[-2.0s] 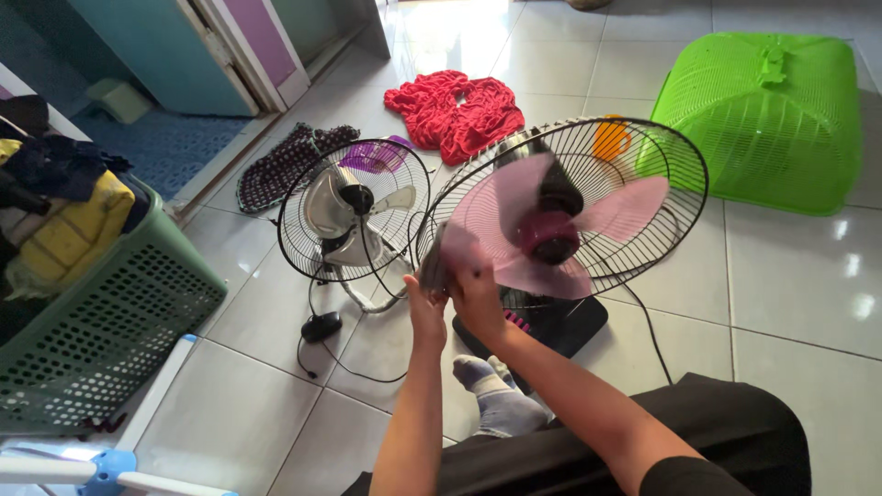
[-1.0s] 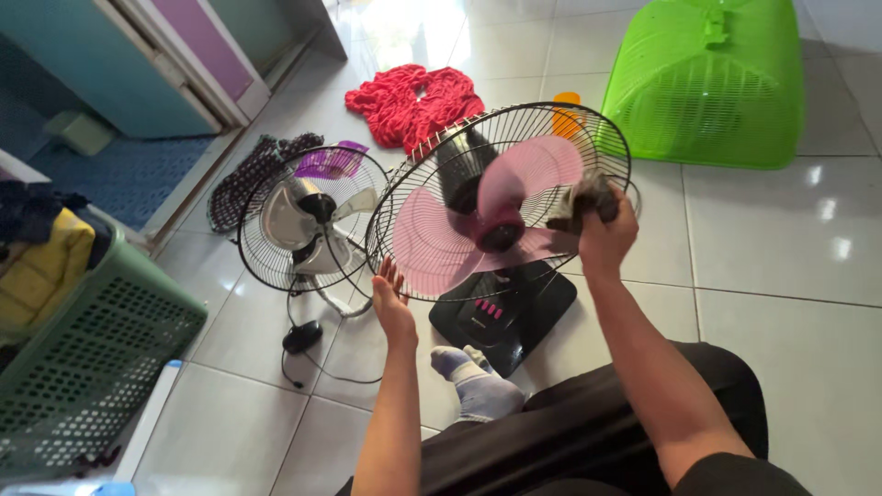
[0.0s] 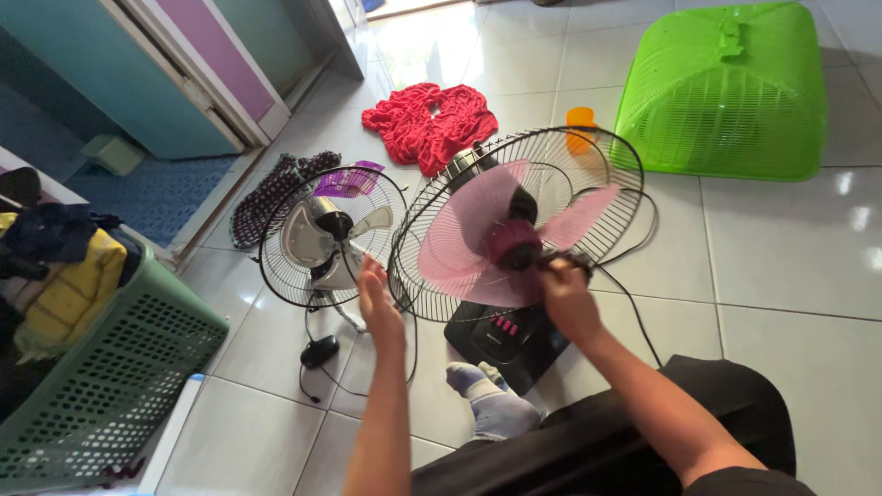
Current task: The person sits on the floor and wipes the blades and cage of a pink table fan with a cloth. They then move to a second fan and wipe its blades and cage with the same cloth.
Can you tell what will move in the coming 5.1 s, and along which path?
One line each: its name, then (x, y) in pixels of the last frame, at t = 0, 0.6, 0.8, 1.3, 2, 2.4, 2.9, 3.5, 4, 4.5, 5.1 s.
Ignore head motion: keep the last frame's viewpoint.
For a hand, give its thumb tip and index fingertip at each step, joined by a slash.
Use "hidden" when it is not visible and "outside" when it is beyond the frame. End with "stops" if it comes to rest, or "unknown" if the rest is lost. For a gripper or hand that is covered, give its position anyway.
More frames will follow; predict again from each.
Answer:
dark grey cloth: (568, 263) (542, 183) (474, 204) (554, 161) (463, 245) (570, 238) (452, 157) (559, 210) (608, 234) (610, 242) (615, 195)
table fan with pink blades: (514, 234) (507, 233) (510, 237) (497, 232) (506, 235) (498, 236) (494, 239) (490, 240) (483, 245) (492, 241) (493, 238)
left hand: (365, 276)/(368, 257) (414, 200)/(406, 182) (414, 204)/(403, 186) (421, 208)/(407, 193) (412, 215)/(399, 199) (411, 217)/(397, 200) (415, 217)/(402, 202) (414, 216)/(392, 215) (397, 216)/(380, 215) (388, 217)/(391, 216) (398, 219)/(398, 215)
right hand: (551, 285)/(545, 276) (528, 194)/(554, 175) (449, 239)/(441, 212) (535, 169)/(577, 150) (436, 307)/(422, 291) (572, 261)/(574, 240) (475, 130)/(489, 127) unknown

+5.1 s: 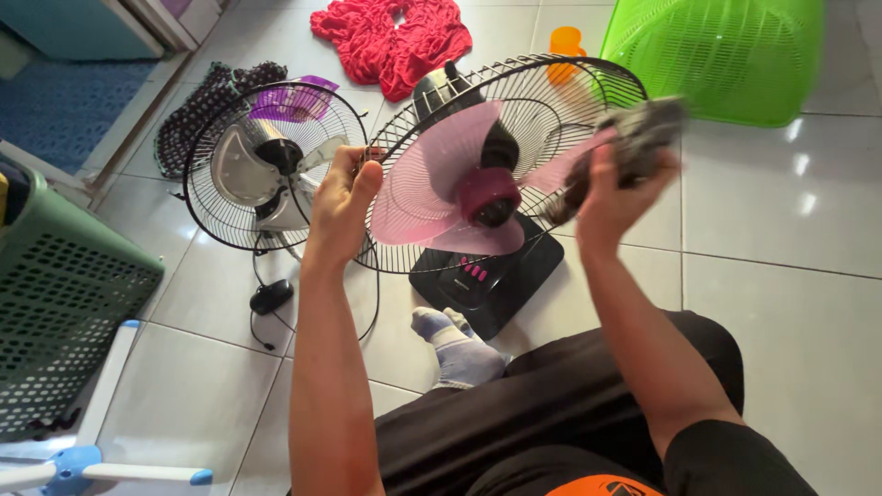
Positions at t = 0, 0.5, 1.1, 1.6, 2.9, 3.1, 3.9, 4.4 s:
dark grey cloth: (631, 145) (536, 93) (500, 101) (434, 248) (452, 142) (556, 130) (405, 243) (549, 208)
table fan with pink blades: (488, 190) (494, 186) (471, 188) (489, 196) (511, 191) (489, 189) stops
left hand: (376, 164)/(376, 156) (384, 171)/(382, 154) (391, 171)/(387, 160) (363, 180)/(371, 161) (377, 172)/(388, 158) (375, 173)/(382, 156) (372, 182)/(377, 170) (362, 205)/(351, 188)
right hand: (603, 149)/(644, 142) (526, 120)/(547, 91) (468, 123)/(505, 91) (439, 265)/(436, 258) (431, 188)/(425, 151) (533, 141)/(560, 101) (387, 250)/(382, 241) (545, 226)/(546, 210)

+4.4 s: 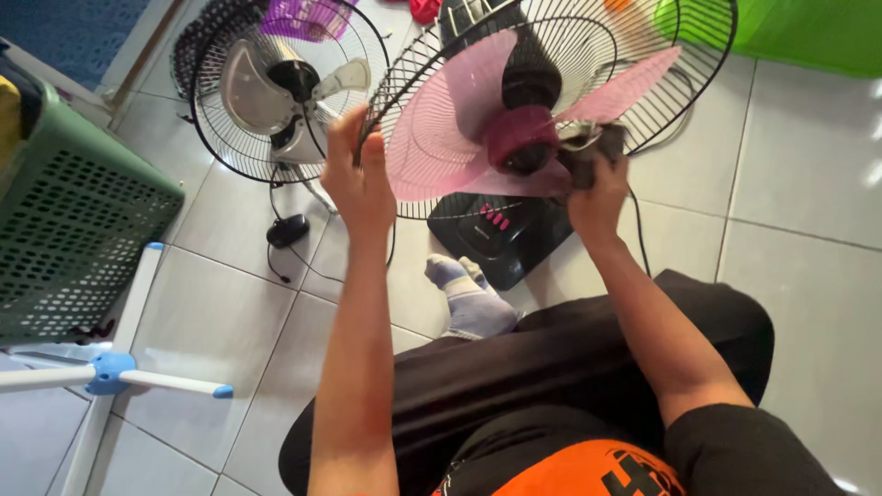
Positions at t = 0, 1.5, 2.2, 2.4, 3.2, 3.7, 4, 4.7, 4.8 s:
dark grey cloth: (590, 152) (453, 210) (517, 246) (518, 257) (484, 284) (448, 219) (425, 105) (494, 287) (488, 277)
table fan with pink blades: (521, 135) (516, 143) (498, 138) (498, 138) (505, 130) (511, 133) (519, 121) (508, 131) (502, 136)
left hand: (374, 141)/(363, 121) (391, 212)/(404, 189) (495, 235)/(491, 212) (414, 212)/(406, 193) (381, 172)/(397, 159) (368, 183)/(408, 158) (371, 190)/(408, 160) (415, 199)/(415, 190) (372, 191)/(378, 170)
right hand: (583, 173)/(586, 154) (471, 247)/(440, 229) (513, 263)/(511, 214) (526, 250)/(520, 215) (491, 294)/(478, 239) (445, 244)/(431, 232) (420, 170)/(419, 126) (522, 278)/(498, 271) (525, 269)/(497, 262)

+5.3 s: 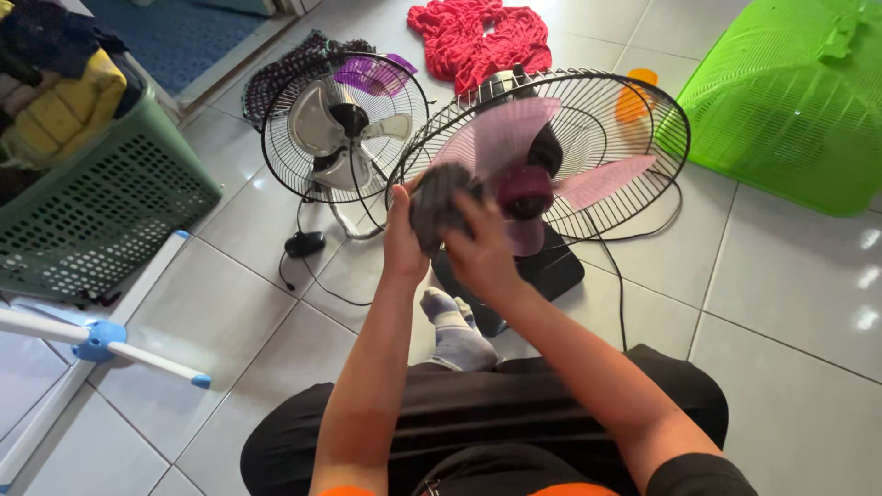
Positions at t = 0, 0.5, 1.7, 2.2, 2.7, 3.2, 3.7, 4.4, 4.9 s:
dark grey cloth: (444, 204) (455, 200) (486, 166) (463, 221) (547, 188) (450, 172) (459, 227) (572, 168) (597, 176)
table fan with pink blades: (525, 185) (531, 181) (546, 178) (529, 178) (504, 179) (531, 176) (525, 178) (526, 189) (524, 187)
left hand: (391, 186)/(430, 165) (399, 204)/(428, 188) (430, 184)/(449, 173) (410, 205)/(439, 189) (418, 194)/(416, 177) (406, 181)/(434, 160) (409, 187)/(435, 169) (439, 183)/(453, 175) (418, 185)/(433, 182)
right hand: (454, 227)/(445, 211) (465, 233)/(455, 216) (496, 197)/(491, 167) (473, 252)/(466, 243) (574, 219)/(574, 184) (463, 201)/(456, 177) (470, 255)/(462, 237) (597, 165)/(606, 167) (615, 180)/(610, 181)

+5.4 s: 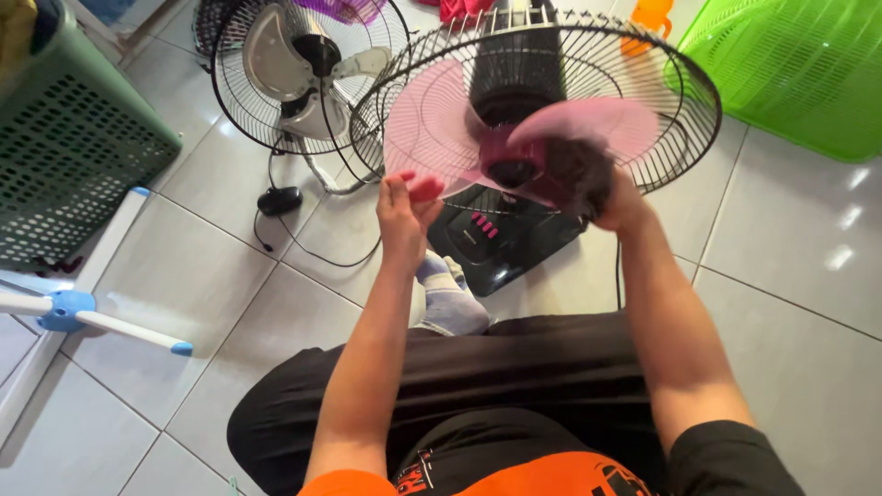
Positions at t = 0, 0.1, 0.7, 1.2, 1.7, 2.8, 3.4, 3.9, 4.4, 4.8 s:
dark grey cloth: (579, 172) (578, 175) (560, 199) (532, 225) (542, 255) (437, 188) (631, 181) (659, 44) (551, 58) (660, 56)
table fan with pink blades: (510, 149) (513, 151) (500, 152) (488, 162) (531, 152) (529, 147) (508, 148) (524, 158) stops
left hand: (394, 175)/(411, 171) (396, 177)/(412, 175) (425, 201)/(439, 204) (504, 224)/(512, 243) (410, 75)/(396, 74) (498, 63)/(478, 28) (494, 72)/(466, 33) (525, 85)/(475, 54) (517, 100)/(459, 68) (509, 99)/(450, 72)
right hand: (592, 153)/(565, 147) (584, 168)/(563, 158) (555, 180)/(530, 173) (537, 217)/(525, 221) (565, 233)/(549, 227) (408, 206)/(399, 179) (650, 184)/(653, 164) (673, 28)/(641, 12) (536, 24)/(531, 30) (633, 46)/(641, 61)

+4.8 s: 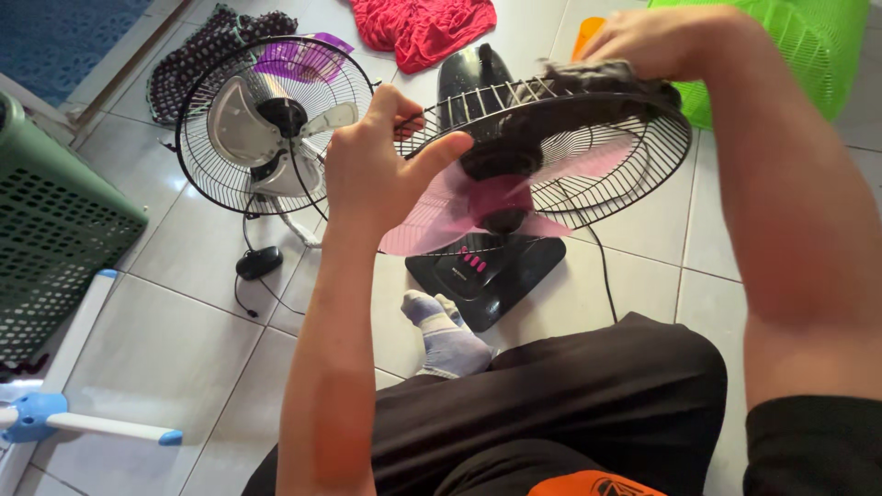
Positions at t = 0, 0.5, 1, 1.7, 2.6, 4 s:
dark grey cloth: (606, 85) (606, 181) (587, 196) (449, 93) (389, 116) (591, 171)
table fan with pink blades: (500, 196) (483, 196) (492, 183) (480, 198) (493, 194) (490, 191)
left hand: (473, 143)/(412, 120) (458, 125)/(397, 111) (456, 109)/(398, 96) (359, 98)/(377, 44) (438, 153)/(385, 74) (448, 117)/(424, 96)
right hand: (580, 79)/(589, 91) (592, 198)/(580, 174) (607, 168)/(587, 161) (446, 152)/(451, 75) (325, 210)/(306, 180) (611, 161)/(609, 143)

